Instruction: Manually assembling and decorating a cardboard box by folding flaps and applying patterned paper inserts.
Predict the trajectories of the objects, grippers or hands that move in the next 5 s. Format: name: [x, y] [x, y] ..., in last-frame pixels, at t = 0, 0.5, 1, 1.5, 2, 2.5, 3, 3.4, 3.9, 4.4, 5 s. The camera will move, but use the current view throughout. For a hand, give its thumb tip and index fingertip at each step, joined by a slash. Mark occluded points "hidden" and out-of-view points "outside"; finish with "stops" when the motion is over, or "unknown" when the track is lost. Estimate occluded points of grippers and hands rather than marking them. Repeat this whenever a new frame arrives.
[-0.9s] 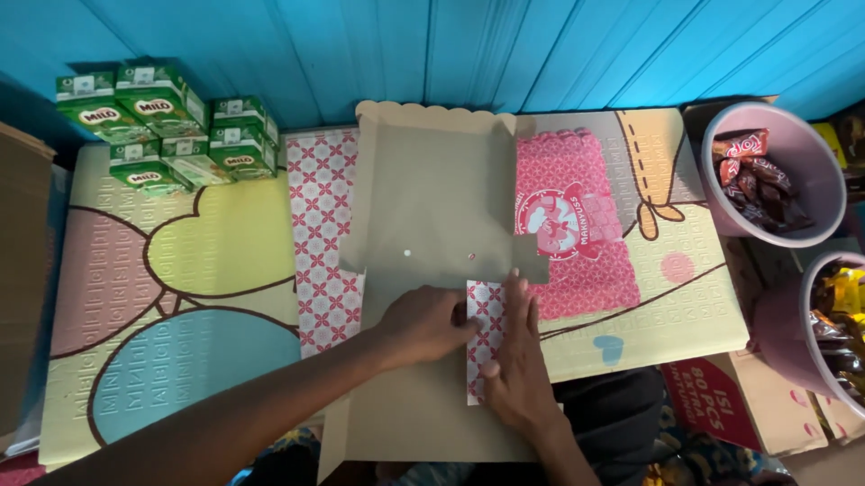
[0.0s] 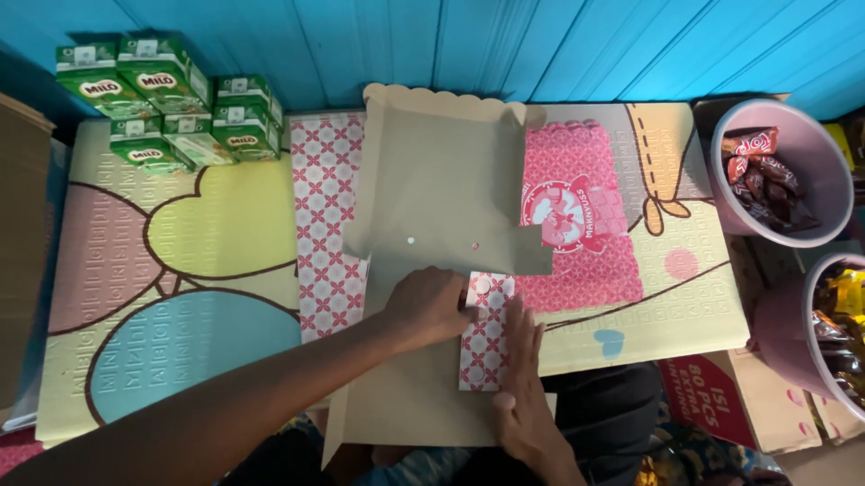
unfolded cardboard box with pink floral pattern: [439, 266] [440, 265] [440, 265] [457, 261] [443, 253] [441, 260] [450, 271] stops
left hand: [472, 315]/[454, 311] [475, 310]/[451, 314] [474, 319]/[455, 305] [481, 332]/[486, 302] [383, 339]/[368, 290] [349, 387]/[353, 357] [351, 391]/[355, 361] [358, 384]/[349, 364] [363, 380]/[354, 372] stops
right hand: [505, 392]/[525, 315] outside/[509, 425] [497, 457]/[507, 408] [496, 433]/[474, 428] [418, 392]/[381, 387] [436, 409]/[411, 388] [405, 380]/[399, 370] [426, 380]/[410, 384] [435, 372]/[420, 409] [445, 371]/[419, 403] [453, 366]/[428, 410]

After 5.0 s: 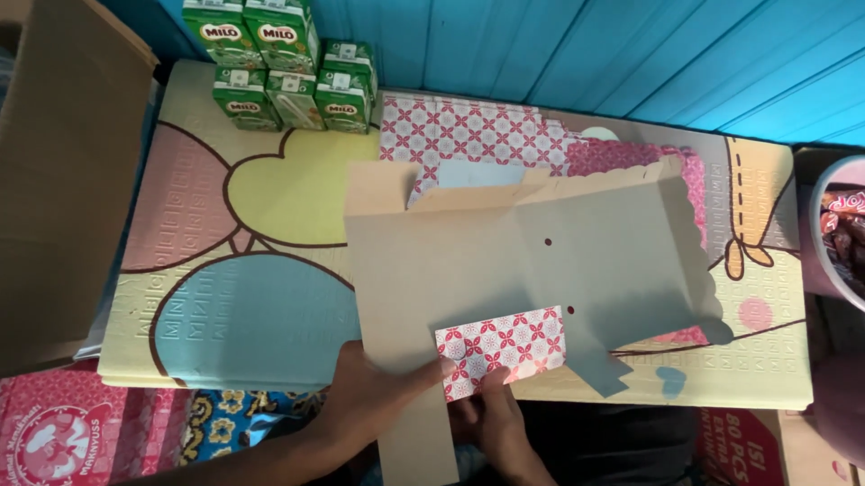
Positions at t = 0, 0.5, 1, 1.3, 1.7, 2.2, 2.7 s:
right hand: [505, 369]/[471, 407] [506, 363]/[477, 407] [520, 347]/[484, 376] [534, 339]/[495, 367] [539, 334]/[508, 365] [558, 325]/[522, 343] [578, 324]/[538, 345]

